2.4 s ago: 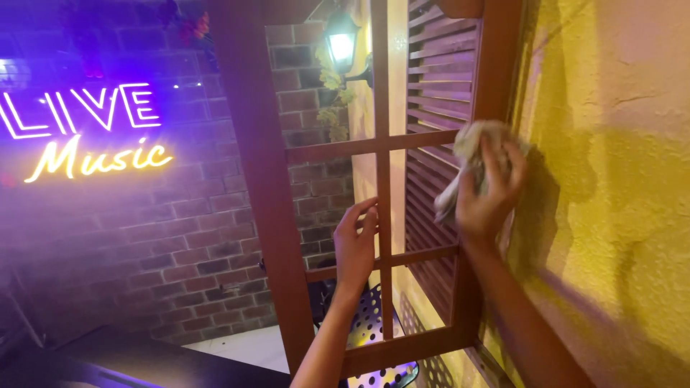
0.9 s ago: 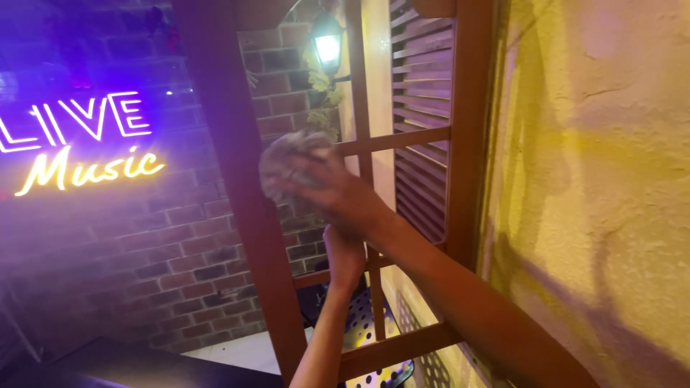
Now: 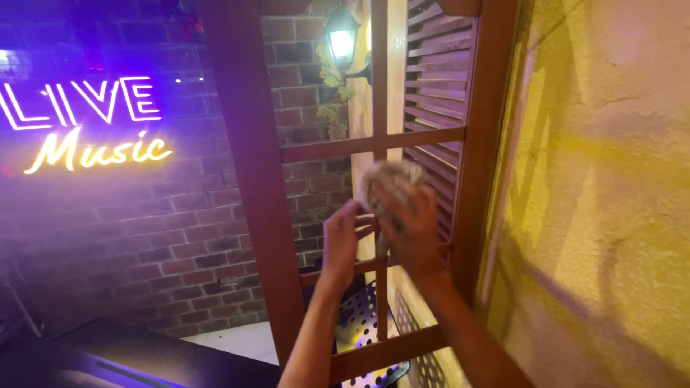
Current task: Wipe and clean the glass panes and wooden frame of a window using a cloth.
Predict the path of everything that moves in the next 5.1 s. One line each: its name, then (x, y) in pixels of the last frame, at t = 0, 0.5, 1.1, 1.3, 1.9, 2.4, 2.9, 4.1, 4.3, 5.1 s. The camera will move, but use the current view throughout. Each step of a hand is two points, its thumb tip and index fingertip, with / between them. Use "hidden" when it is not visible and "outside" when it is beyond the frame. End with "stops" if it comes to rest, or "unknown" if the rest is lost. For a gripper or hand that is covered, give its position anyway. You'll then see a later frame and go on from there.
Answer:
beige cleaning cloth: (390, 192) (465, 226) (466, 204) (465, 197) (471, 199) (482, 78) (489, 37) (485, 186) (487, 115) (484, 6)
wooden window sash with panes: (378, 143) (370, 139) (361, 139) (359, 140) (364, 137) (367, 145) (365, 148) (367, 147) (363, 146) (376, 153)
left hand: (359, 204)/(373, 202) (404, 222)/(401, 208) (427, 241)/(432, 237) (426, 243)/(430, 241) (430, 244)/(431, 240) (432, 247)/(437, 243) (434, 248)/(436, 244) (450, 190)/(453, 185) (452, 173)/(450, 174) (371, 49)/(355, 42)
right hand: (383, 218)/(376, 188) (440, 244)/(444, 217) (454, 224)/(457, 199) (456, 217)/(457, 191) (460, 216)/(460, 192) (476, 86)/(497, 47) (482, 59)/(499, 12) (476, 202)/(486, 176) (476, 142)/(486, 104) (484, 31)/outside

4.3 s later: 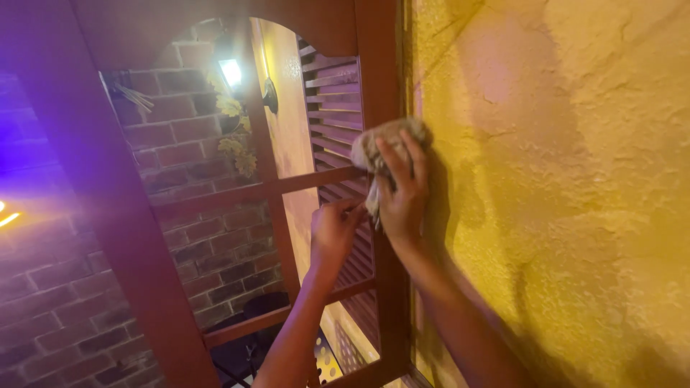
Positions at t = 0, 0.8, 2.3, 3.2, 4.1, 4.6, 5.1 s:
beige cleaning cloth: (386, 151) (367, 53) (248, 13) (173, 13) (201, 17) (135, 38) (359, 50)
wooden window sash with panes: (272, 188) (284, 196) (289, 199) (292, 194) (298, 199) (295, 197) (291, 196)
left hand: (364, 206)/(363, 206) (264, 93)/(247, 86) (262, 86)/(265, 86) (235, 102)/(226, 90) (189, 95)/(209, 81) (199, 102)/(214, 92) (179, 98)/(193, 97)
right hand: (381, 175)/(383, 142) (372, 74)/(369, 34) (254, 59)/(221, 12) (199, 67)/(146, 30) (225, 61)/(180, 15) (185, 84)/(128, 46) (359, 78)/(354, 42)

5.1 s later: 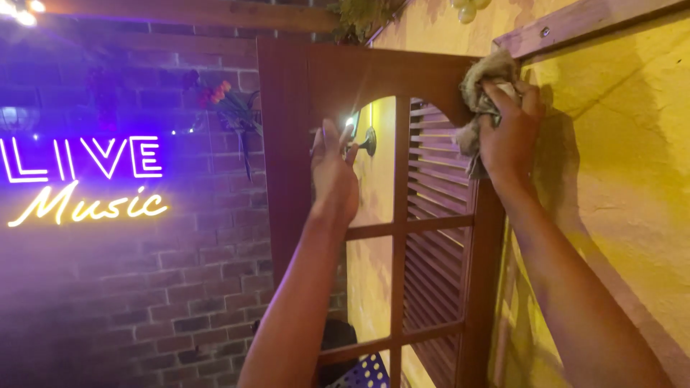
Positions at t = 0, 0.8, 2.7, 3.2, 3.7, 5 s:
beige cleaning cloth: (487, 95) (460, 280) outside outside outside outside
wooden window sash with panes: (400, 227) (391, 216) (530, 244) (629, 231) (630, 247) (679, 239)
left hand: (323, 128)/(324, 127) (395, 248)/(397, 234) outside outside outside outside
right hand: (481, 120)/(484, 87) (463, 263)/(471, 234) outside unknown

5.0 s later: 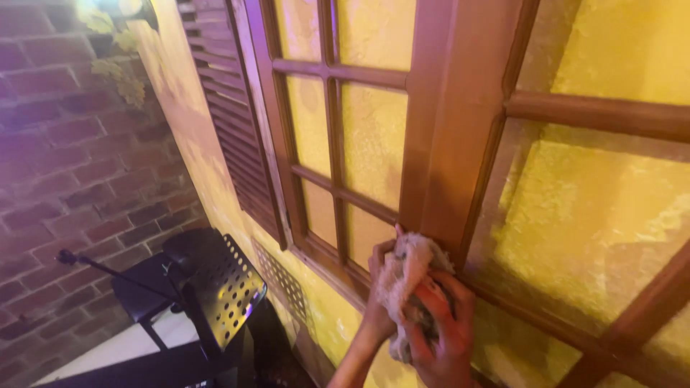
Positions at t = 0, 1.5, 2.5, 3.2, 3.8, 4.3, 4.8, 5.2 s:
beige cleaning cloth: (410, 282) (440, 356) outside outside (434, 335) outside outside outside
wooden window sash with panes: (331, 73) (307, 87) stops
wooden window sash with panes: (625, 119) (625, 119) outside outside outside outside outside outside
left hand: (428, 287)/(421, 254) (406, 308)/(407, 281) (386, 344)/(386, 329) (376, 361)/(371, 339) (383, 326)/(390, 310) (392, 308)/(388, 292) (385, 312)/(381, 294) (380, 308)/(381, 292)
right hand: (406, 315)/(418, 286) outside/(455, 364) outside outside (414, 366)/(405, 338) outside outside outside

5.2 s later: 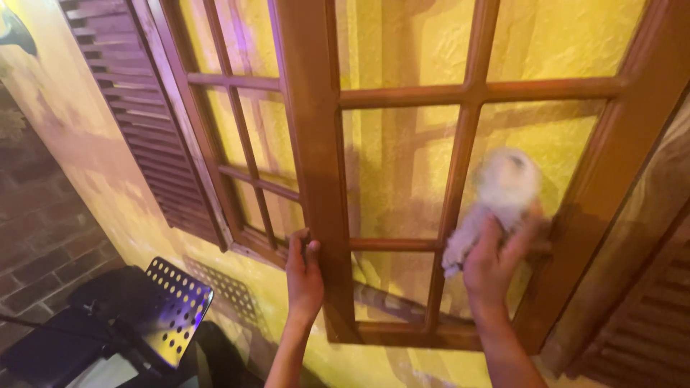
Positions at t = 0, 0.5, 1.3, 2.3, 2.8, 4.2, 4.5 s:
beige cleaning cloth: (498, 199) (460, 210) (331, 222) (323, 154) (336, 263) (339, 269) (352, 304)
wooden window sash with panes: (473, 94) (472, 95) (477, 90) (484, 101) (489, 104) stops
left hand: (315, 243)/(314, 234) (316, 244)/(317, 235) (313, 248)/(317, 240) (317, 252)/(316, 246) (299, 260)/(316, 250) (297, 247)/(320, 244) (308, 280)/(330, 281)
right hand: (489, 218)/(517, 188) (428, 247)/(430, 223) (333, 257)/(304, 234) (304, 186)/(288, 145) (325, 287)/(307, 265) (329, 295)/(313, 275) (340, 329)/(328, 314)

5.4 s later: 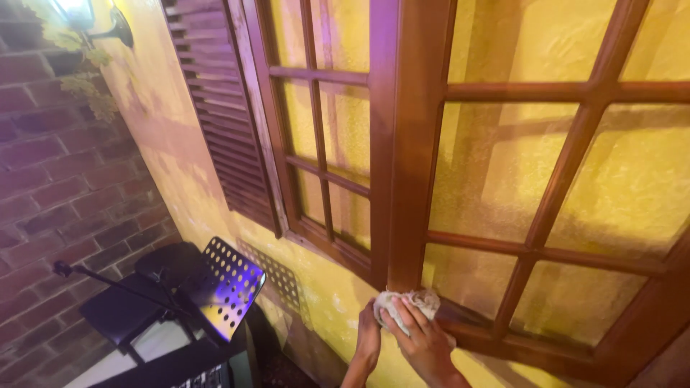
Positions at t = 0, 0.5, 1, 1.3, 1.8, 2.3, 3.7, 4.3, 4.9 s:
beige cleaning cloth: (408, 309) (403, 304) (403, 320) (400, 299) (397, 312) (427, 325) (497, 356) (467, 339) (555, 357)
wooden window sash with panes: (598, 93) (583, 129) (572, 142) (576, 147) (573, 154) (576, 149) (572, 161) (570, 170) (573, 163)
left hand: (369, 303)/(380, 298) (370, 309)/(386, 311) (369, 306)/(387, 309) (367, 308)/(385, 309) (371, 315)/(383, 316) (370, 310)/(386, 306) (388, 304)/(381, 288) (394, 305)/(392, 297) (467, 317)/(465, 300)
right hand: (405, 325)/(384, 307) (399, 322)/(382, 304) (403, 342)/(384, 326) (395, 314)/(378, 298) (398, 328)/(378, 315) (419, 345)/(406, 328) (481, 375)/(480, 355) (459, 365)/(447, 348) (535, 379)/(539, 370)

